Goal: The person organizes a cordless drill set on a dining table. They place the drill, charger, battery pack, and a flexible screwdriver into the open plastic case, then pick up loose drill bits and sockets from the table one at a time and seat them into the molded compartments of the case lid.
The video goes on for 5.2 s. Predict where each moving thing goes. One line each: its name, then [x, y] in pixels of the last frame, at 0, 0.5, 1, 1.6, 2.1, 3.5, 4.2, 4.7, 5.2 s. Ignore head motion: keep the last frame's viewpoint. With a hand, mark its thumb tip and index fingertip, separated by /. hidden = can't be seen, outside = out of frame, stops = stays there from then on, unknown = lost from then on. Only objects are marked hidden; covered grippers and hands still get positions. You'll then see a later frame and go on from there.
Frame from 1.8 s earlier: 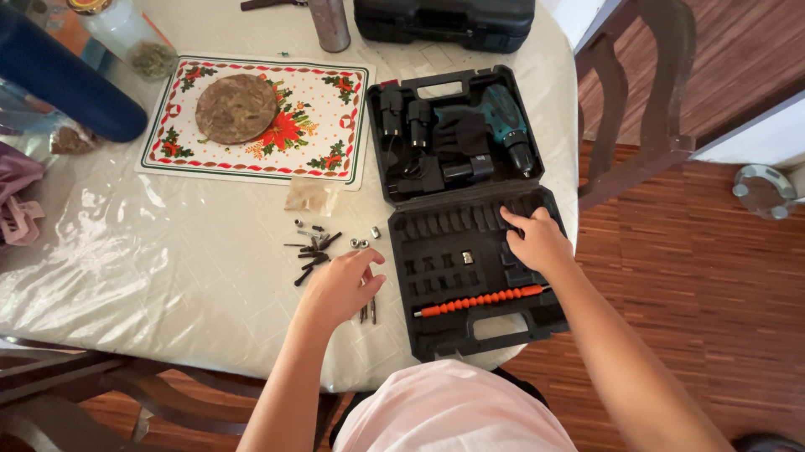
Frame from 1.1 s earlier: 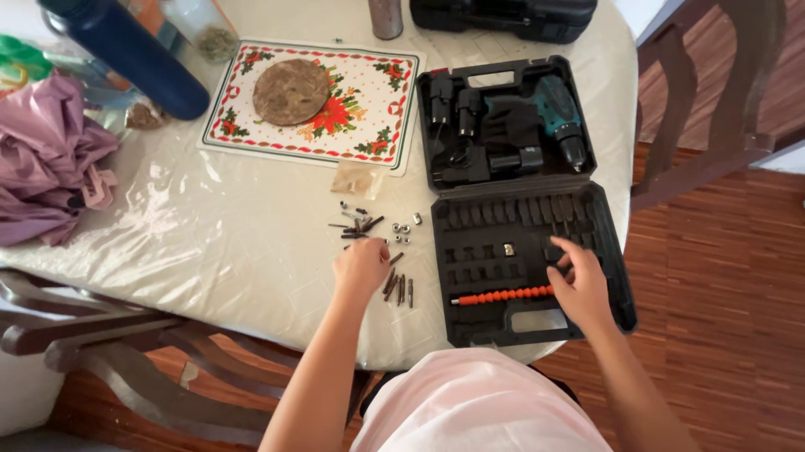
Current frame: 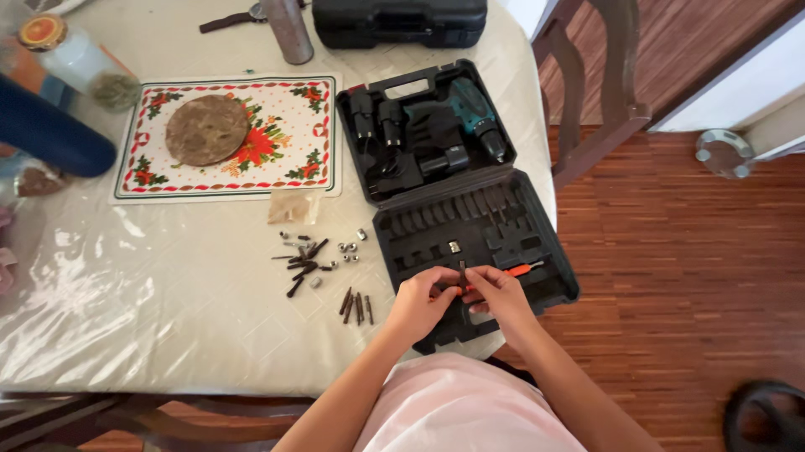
dark metal drill bit: [463, 272] [521, 217] [517, 217] stops
dark metal drill bit: hidden hidden hidden hidden hidden [355, 278] [393, 259] [443, 214] [438, 212]
left hand: [455, 290]/[456, 275] [422, 286]/[416, 261] [416, 282]/[412, 264] [415, 283]/[413, 265] [416, 285]/[414, 269] [358, 287]/[351, 285] [401, 262]/[395, 255] [370, 264]/[367, 260] [362, 261]/[359, 258]
right hand: [471, 273]/[463, 275] [519, 225]/[524, 220] [525, 240]/[520, 225] [528, 244]/[523, 219] [528, 259]/[523, 228] [454, 290]/[449, 274] [436, 268]/[432, 264] [454, 221]/[455, 216] [442, 223]/[438, 209]

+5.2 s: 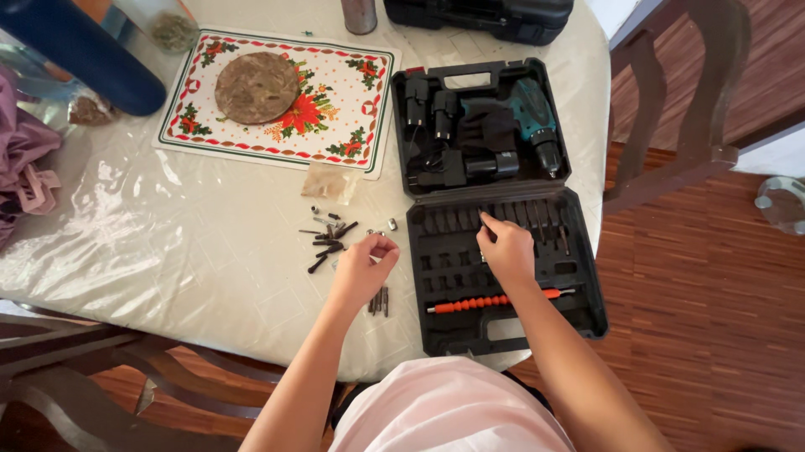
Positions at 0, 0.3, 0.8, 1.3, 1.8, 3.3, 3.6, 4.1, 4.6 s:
dark metal drill bit: [482, 215] [482, 212] [481, 215] [466, 223] [467, 218] [472, 217] [466, 218] hidden hidden
left hand: [396, 253]/[393, 249] [391, 251]/[389, 247] [394, 252]/[390, 250] [419, 265]/[417, 259] [399, 255]/[396, 250] [383, 274]/[377, 270] [383, 271]/[379, 268] stops
right hand: [484, 227]/[483, 212] [481, 230]/[479, 212] [482, 227]/[479, 216] [469, 217]/[467, 211] [467, 221]/[465, 210] [476, 227]/[471, 208] [470, 228]/[464, 206] [456, 227]/[454, 218] [451, 225]/[452, 209]

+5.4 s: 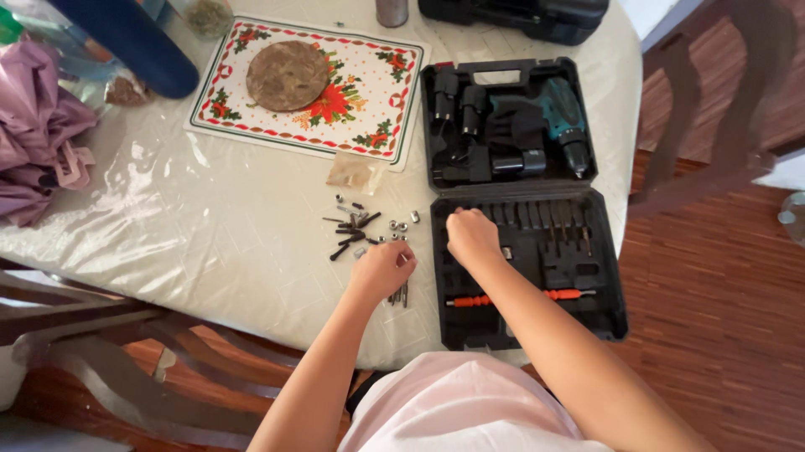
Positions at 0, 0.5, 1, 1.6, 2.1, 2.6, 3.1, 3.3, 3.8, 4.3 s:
dark metal drill bit: hidden [455, 222] hidden hidden hidden hidden hidden [410, 278] stops
left hand: [414, 265]/[409, 262] [416, 262]/[410, 259] [415, 264]/[410, 262] [414, 266]/[410, 265] [388, 250]/[384, 248] [388, 249]/[383, 248] [395, 282]/[391, 278] [392, 282]/[388, 274] [375, 218]/[381, 211] [384, 247]/[381, 238]
right hand: [459, 235]/[456, 228] [453, 230]/[455, 212] [454, 232]/[452, 216] [513, 235]/[512, 216] [509, 236]/[524, 237] [510, 241]/[518, 241] [437, 273]/[443, 272] [414, 292]/[422, 291] [427, 294]/[429, 288] [480, 259]/[480, 257]

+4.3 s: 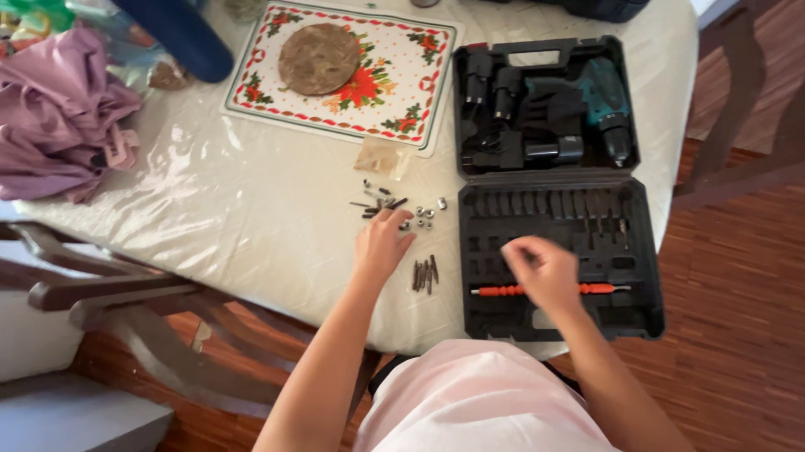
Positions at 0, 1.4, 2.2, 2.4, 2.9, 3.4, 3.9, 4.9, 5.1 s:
small chrome socket: [405, 226] [510, 267] [510, 277] [511, 275] [511, 275] [506, 279] [479, 276] stops
left hand: [410, 236]/[408, 226] [436, 218]/[434, 209] [420, 222]/[418, 215] [421, 223]/[419, 216] [425, 222]/[423, 215] [424, 222]/[422, 216] [421, 223]/[420, 215] [441, 233]/[440, 216] [438, 220]/[436, 211]
right hand: [509, 250]/[509, 247] [513, 279]/[509, 261] [511, 275]/[533, 275] [510, 278]/[514, 267] [513, 280]/[517, 270] [503, 286]/[508, 272] [480, 279]/[479, 266] [510, 258]/[508, 255] [536, 257]/[535, 255]

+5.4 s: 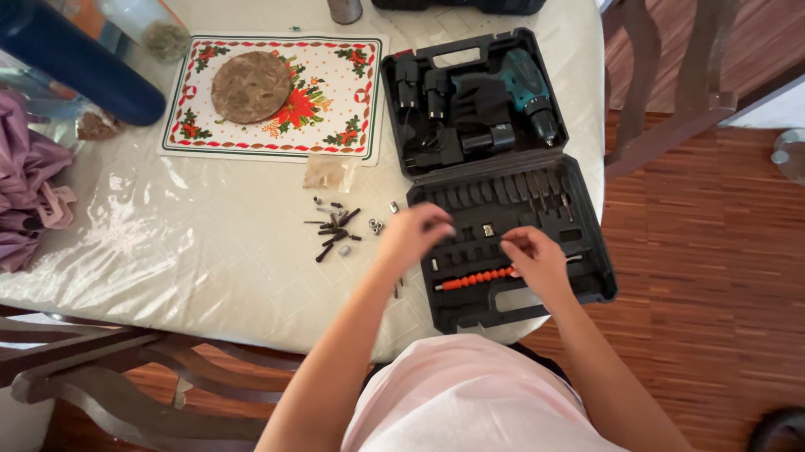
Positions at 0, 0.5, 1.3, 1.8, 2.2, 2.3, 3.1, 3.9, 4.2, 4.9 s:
chrome socket: [450, 231] [474, 238] [465, 236] stops
chrome socket: [394, 207] [394, 207] [394, 207] [394, 207] [391, 203] [390, 202] hidden [433, 241] stops
left hand: [448, 231]/[444, 220] [472, 249]/[475, 228] [468, 250]/[466, 214] [422, 224]/[429, 203] [392, 211]/[389, 201] [393, 207]/[389, 203] [452, 243]/[455, 217] [433, 249]/[435, 234] [432, 252]/[436, 236] [425, 247]/[431, 234]
right hand: [506, 247]/[506, 240] [487, 248]/[487, 231] [464, 238]/[491, 235] [473, 229]/[491, 237] [495, 242]/[500, 248] [500, 243]/[505, 249] [481, 238]/[482, 235] [442, 252]/[440, 235] [446, 272]/[443, 244] [441, 273]/[437, 249]

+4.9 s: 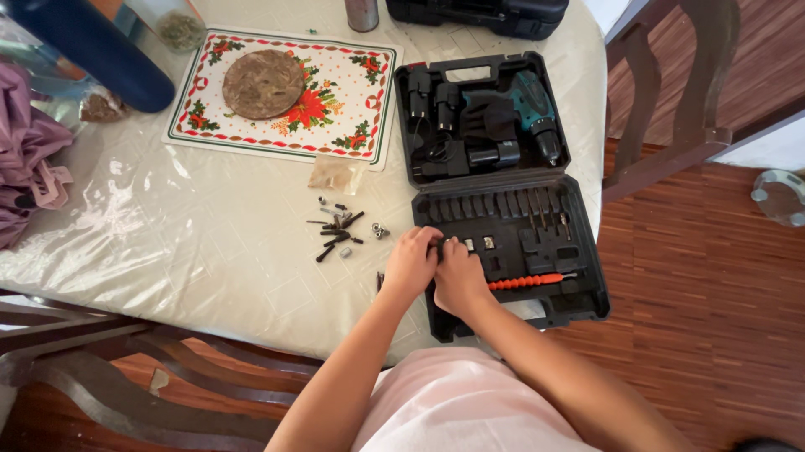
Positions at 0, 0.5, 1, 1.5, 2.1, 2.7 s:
left hand: [433, 250]/[439, 238] [452, 255]/[452, 243] [435, 247]/[434, 239] [434, 254]/[432, 249] [372, 228]/[383, 217] [442, 244]/[444, 228]
right hand: [444, 277]/[442, 253] [480, 251]/[472, 231] [490, 271]/[483, 253] [468, 280]/[448, 250] [453, 294]/[434, 252] [504, 283]/[497, 263]

